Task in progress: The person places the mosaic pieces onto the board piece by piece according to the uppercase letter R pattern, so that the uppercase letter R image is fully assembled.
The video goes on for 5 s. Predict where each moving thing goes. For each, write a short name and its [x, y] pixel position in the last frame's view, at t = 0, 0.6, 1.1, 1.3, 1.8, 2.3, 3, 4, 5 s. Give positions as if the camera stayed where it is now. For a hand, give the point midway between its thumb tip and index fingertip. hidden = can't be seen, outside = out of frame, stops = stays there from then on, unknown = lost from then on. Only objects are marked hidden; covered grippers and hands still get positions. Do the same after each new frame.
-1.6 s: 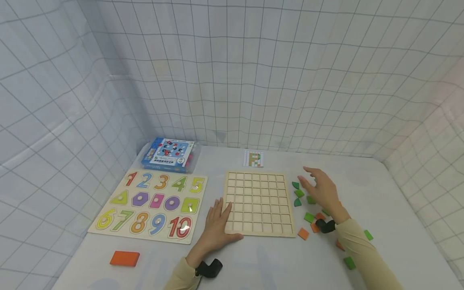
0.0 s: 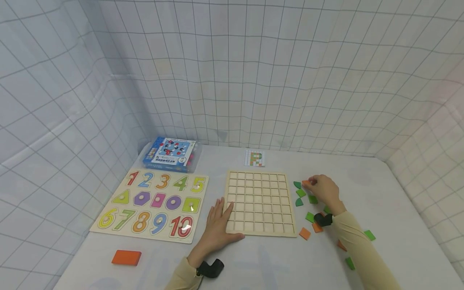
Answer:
orange square mosaic tile: [306, 183] [306, 182] [307, 182] [306, 179] [287, 173] [261, 173] [250, 180] stops
right hand: [299, 183] [299, 183] [299, 182] [297, 178] [279, 174] [254, 175] [241, 181] stops

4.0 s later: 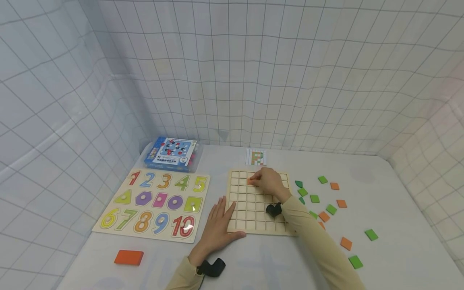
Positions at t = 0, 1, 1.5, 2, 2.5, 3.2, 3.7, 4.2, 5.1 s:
green square mosaic tile: [323, 180] [323, 180] [323, 180] hidden hidden hidden hidden [323, 178] [311, 175]
right hand: [242, 181] [243, 179] [259, 166] [288, 159] [309, 162] [314, 171] [315, 178] [315, 179] [305, 177]

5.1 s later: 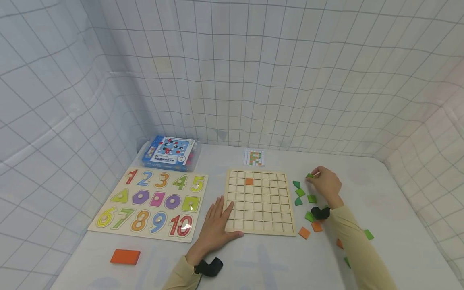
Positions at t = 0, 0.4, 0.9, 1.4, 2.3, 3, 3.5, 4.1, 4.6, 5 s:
green square mosaic tile: [309, 176] [282, 172] [256, 181] [248, 189] stops
right hand: [302, 178] [275, 174] [248, 181] [242, 187] [242, 188] [244, 187] [273, 169] [317, 165] [325, 173] [325, 179]

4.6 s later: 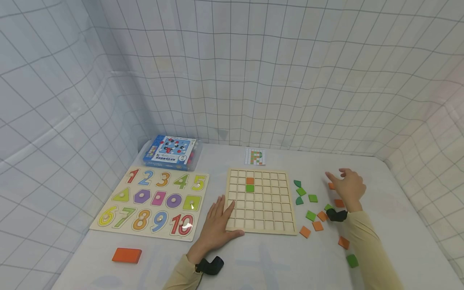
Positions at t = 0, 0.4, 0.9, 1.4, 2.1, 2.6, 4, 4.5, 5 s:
orange square mosaic tile: [331, 186] [331, 186] [331, 188] [331, 188] [328, 187] [318, 181] [250, 195] stops
right hand: [326, 172] [326, 178] [325, 184] [324, 187] [320, 185] [308, 180] [243, 193] stops

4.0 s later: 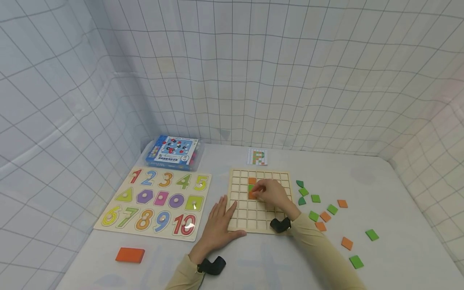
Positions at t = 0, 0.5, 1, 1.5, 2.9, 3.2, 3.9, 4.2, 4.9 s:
right hand: [245, 193] [245, 194] [246, 196] [248, 191] [295, 175] [296, 181] [296, 190] stops

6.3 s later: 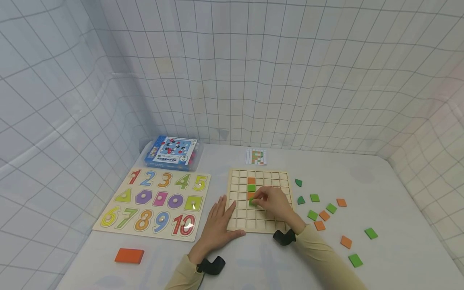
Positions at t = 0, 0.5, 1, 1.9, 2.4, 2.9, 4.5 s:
right hand: [245, 201] [244, 203] [244, 203] [245, 206] [263, 189] [302, 178] [333, 198]

